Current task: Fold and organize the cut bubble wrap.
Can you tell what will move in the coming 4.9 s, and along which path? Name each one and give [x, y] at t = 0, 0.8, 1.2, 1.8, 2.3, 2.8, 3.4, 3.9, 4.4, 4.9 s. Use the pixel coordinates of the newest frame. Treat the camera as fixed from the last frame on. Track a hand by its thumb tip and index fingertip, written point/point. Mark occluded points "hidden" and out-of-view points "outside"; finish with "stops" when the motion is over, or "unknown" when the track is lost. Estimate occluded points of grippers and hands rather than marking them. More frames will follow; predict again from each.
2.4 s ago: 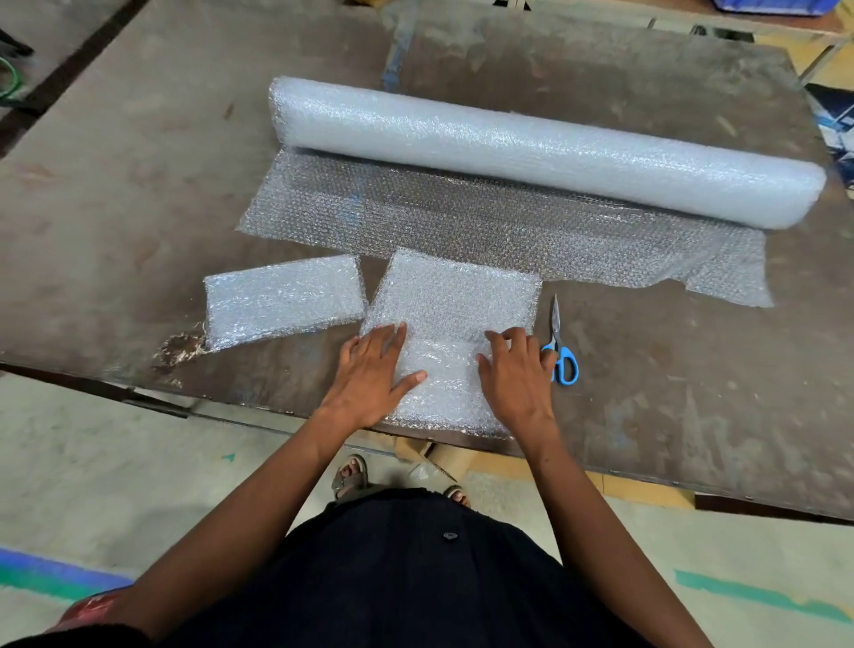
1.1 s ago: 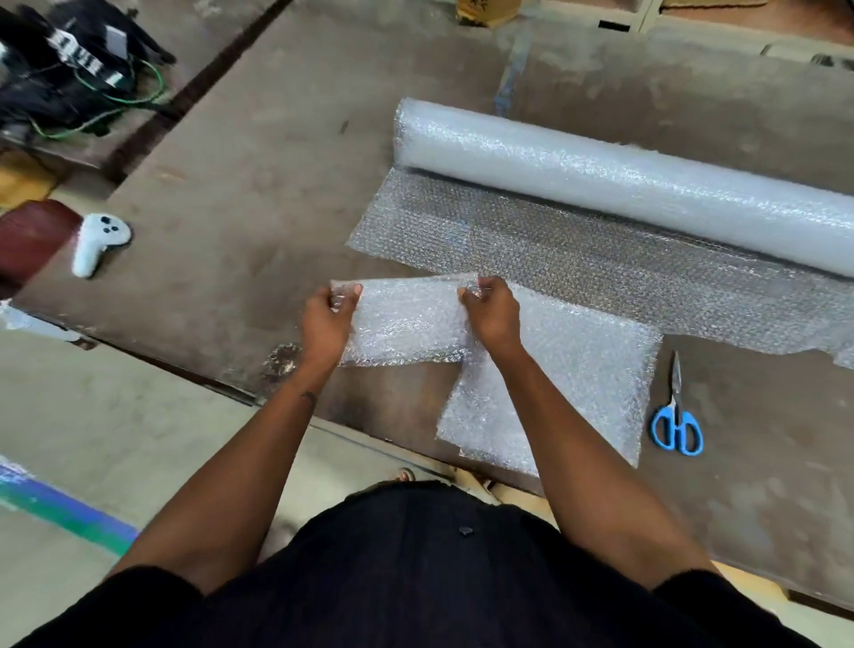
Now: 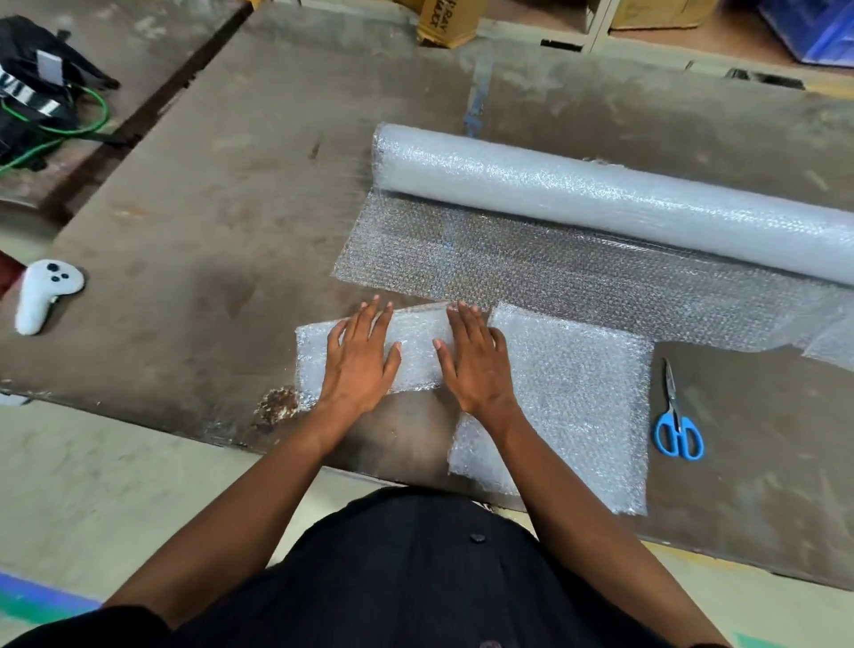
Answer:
cut bubble wrap sheet: [563, 401] [565, 412] [573, 413] [596, 420] [594, 436] [590, 441] [588, 442] [579, 444] [591, 435] [589, 470]
left hand: [394, 344]/[385, 307] [518, 332]/[504, 309] [506, 333]/[510, 323] [572, 346]/[566, 318] [615, 370]/[612, 351] [616, 378]/[628, 355] [608, 384]/[606, 376] [597, 391]/[584, 359] [539, 371]/[547, 358] [505, 434]/[534, 417]
right hand: [443, 339]/[456, 311] [574, 383]/[589, 350] [638, 357]/[651, 338] [639, 362]/[644, 359] [664, 375]/[665, 378] [647, 373]/[636, 368] [650, 386]/[655, 363] [609, 377]/[610, 380] [634, 386]/[634, 386] [639, 461]/[627, 452]

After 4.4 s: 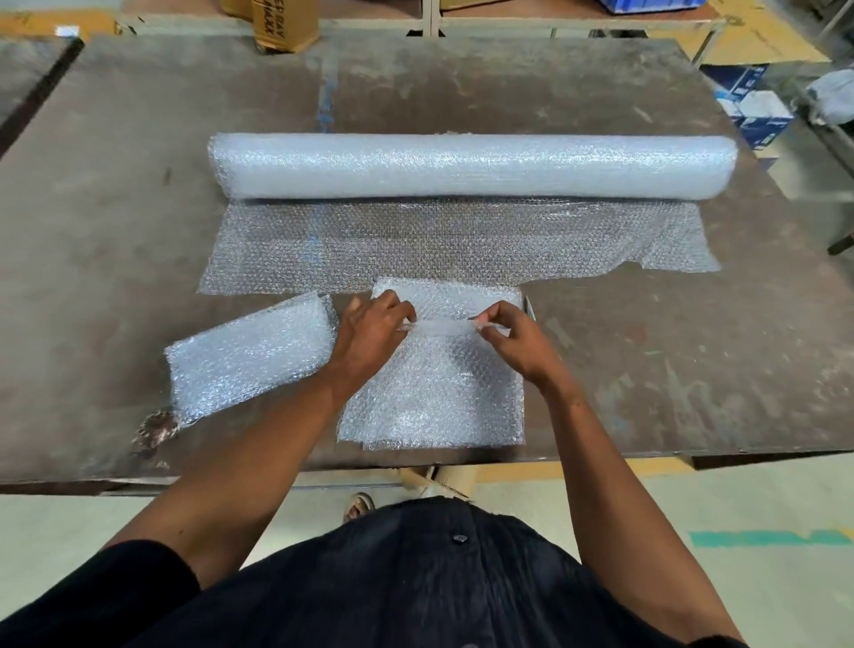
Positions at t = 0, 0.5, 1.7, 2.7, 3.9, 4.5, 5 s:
cut bubble wrap sheet: [438, 377] [439, 406] [443, 414] [422, 381] [244, 352] [259, 349] [248, 354]
cut bubble wrap sheet: [448, 297] [448, 297] [448, 297] [448, 297] [448, 297] [448, 297] [383, 357]
left hand: [405, 334]/[407, 320] [381, 399]/[403, 377] [409, 408]/[398, 362] [362, 362]/[353, 358] [213, 340]/[187, 309] [238, 339]/[207, 308] [377, 316]/[371, 301]
right hand: [482, 325]/[484, 325] [497, 391]/[483, 385] [484, 388]/[491, 368] [458, 332]/[445, 323] [257, 319]/[267, 291] [292, 324]/[308, 295] [418, 338]/[443, 315]

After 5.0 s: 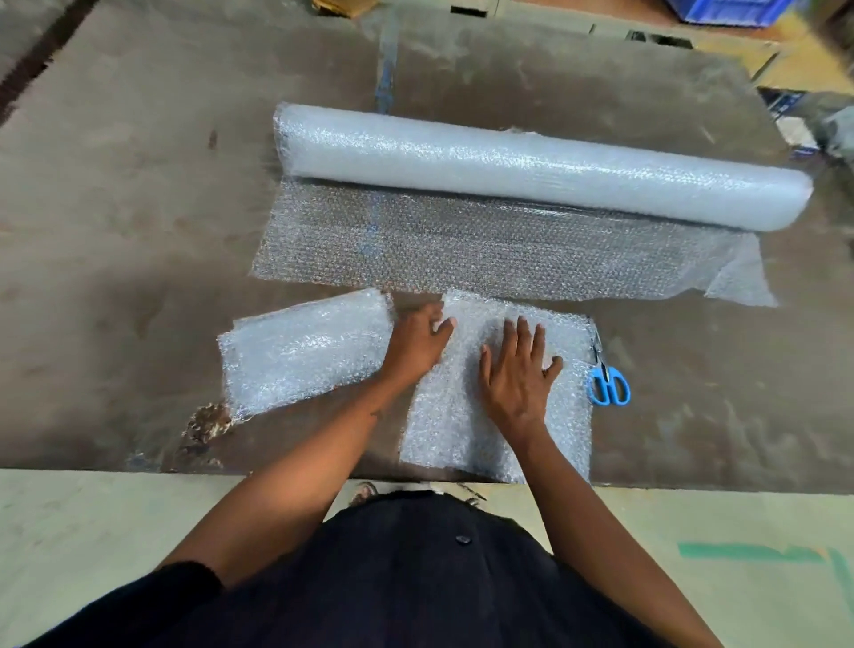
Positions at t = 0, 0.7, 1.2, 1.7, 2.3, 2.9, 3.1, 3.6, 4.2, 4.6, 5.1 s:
cut bubble wrap sheet: [494, 383] [512, 375] [519, 378] [520, 381] [520, 384] [524, 379] [522, 378] [517, 378] [518, 379] [522, 368] [541, 404]
left hand: [452, 325]/[441, 307] [445, 295]/[444, 292] [460, 301]/[455, 305] [469, 310]/[461, 313] [467, 319]/[463, 321] [457, 300]/[452, 307] [462, 307]/[457, 306] [462, 300]/[468, 304] [457, 281]/[454, 292] [452, 268]/[456, 272] [479, 363]/[472, 355]
right hand: [488, 351]/[512, 328] [499, 337]/[512, 303] [466, 310]/[474, 286] [475, 316]/[480, 309] [479, 323]/[474, 320] [460, 329]/[468, 300] [461, 331]/[470, 302] [478, 326]/[489, 287] [537, 346]/[541, 333] [567, 317]/[560, 322] [560, 366]/[567, 367]

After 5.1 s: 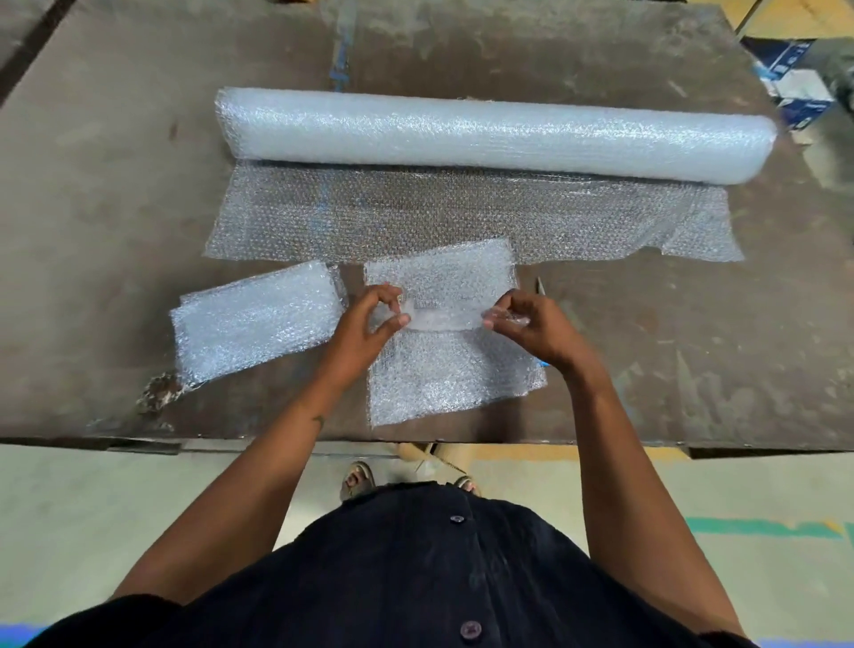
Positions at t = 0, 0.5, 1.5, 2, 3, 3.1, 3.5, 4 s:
cut bubble wrap sheet: [448, 354] [450, 366] [449, 363] [455, 368] [319, 312] [295, 308] [253, 322] [253, 322]
left hand: [407, 323]/[399, 315] [383, 403]/[390, 393] [423, 383]/[404, 312] [415, 381]/[401, 335] [245, 298]/[247, 311] [227, 301]/[227, 312] [191, 323]/[150, 314] [230, 323]/[216, 291]
right hand: [490, 324]/[498, 325] [520, 381]/[510, 375] [494, 337]/[499, 311] [486, 341]/[496, 332] [361, 263]/[372, 255] [343, 255]/[358, 247] [310, 268]/[325, 251] [266, 308]/[276, 272]

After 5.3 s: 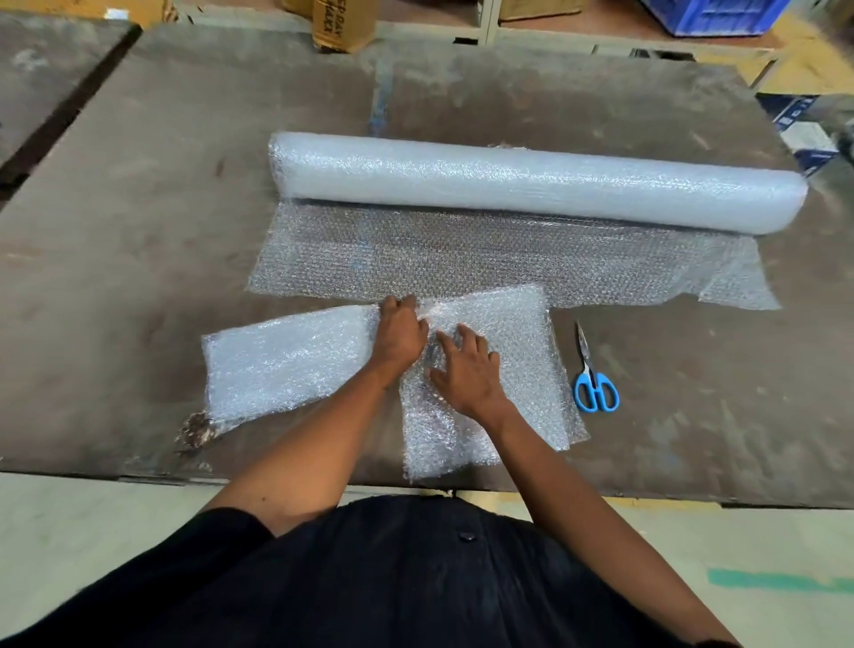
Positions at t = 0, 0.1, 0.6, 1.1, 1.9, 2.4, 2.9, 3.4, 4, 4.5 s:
cut bubble wrap sheet: [486, 381] [486, 380] [488, 381] [498, 371] [488, 373] [488, 398] [500, 402] [490, 417] [464, 425] [453, 441]
left hand: [424, 322]/[413, 299] [425, 321]/[418, 302] [429, 319]/[435, 310] [424, 307]/[419, 299] [422, 362]/[425, 351] [415, 358]/[399, 357] [437, 338]/[450, 370] [438, 360]/[440, 361] [400, 390]/[388, 394] [389, 395]/[373, 394]
right hand: [428, 369]/[443, 332] [437, 366]/[451, 326] [535, 316]/[554, 304] [547, 304]/[547, 298] [549, 353]/[524, 350] [540, 373]/[538, 380] [554, 362]/[536, 369] [551, 400]/[534, 420] [522, 444]/[508, 441] [495, 494]/[503, 491]

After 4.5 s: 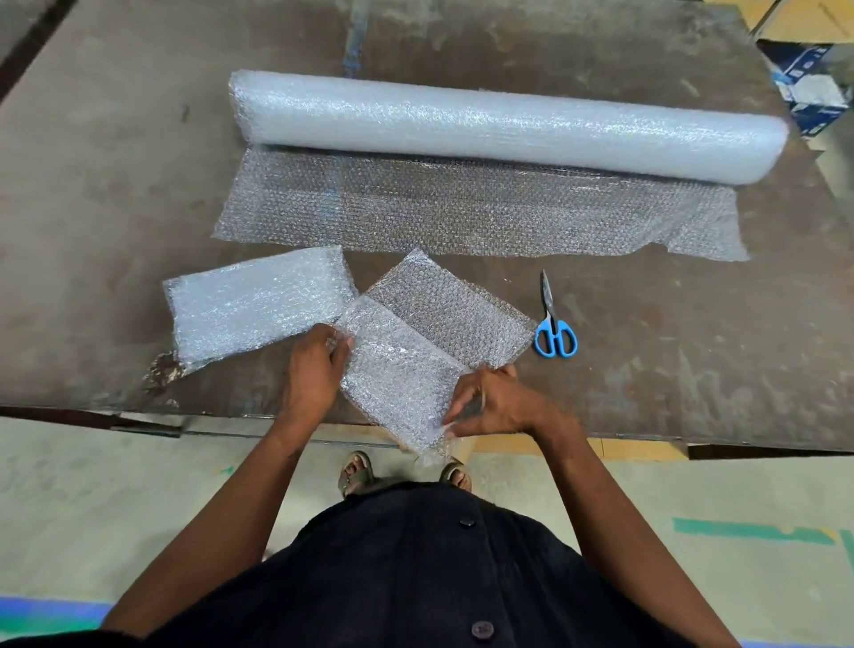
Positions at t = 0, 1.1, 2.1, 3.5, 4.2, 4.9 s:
cut bubble wrap sheet: [400, 375] [436, 367] [420, 325] [245, 297] [265, 297] [254, 303]
cut bubble wrap sheet: [451, 307] [451, 307] [451, 307] [451, 307] [451, 307] [406, 327]
left hand: [348, 338]/[334, 337] [443, 387]/[459, 328] [384, 340]/[386, 335] [212, 272]/[183, 234] [229, 284]/[200, 255] [384, 293]/[394, 255]
right hand: [443, 428]/[453, 426] [470, 359]/[481, 344] [473, 304]/[465, 281] [262, 265]/[268, 233] [316, 264]/[328, 238] [488, 296]/[506, 278]

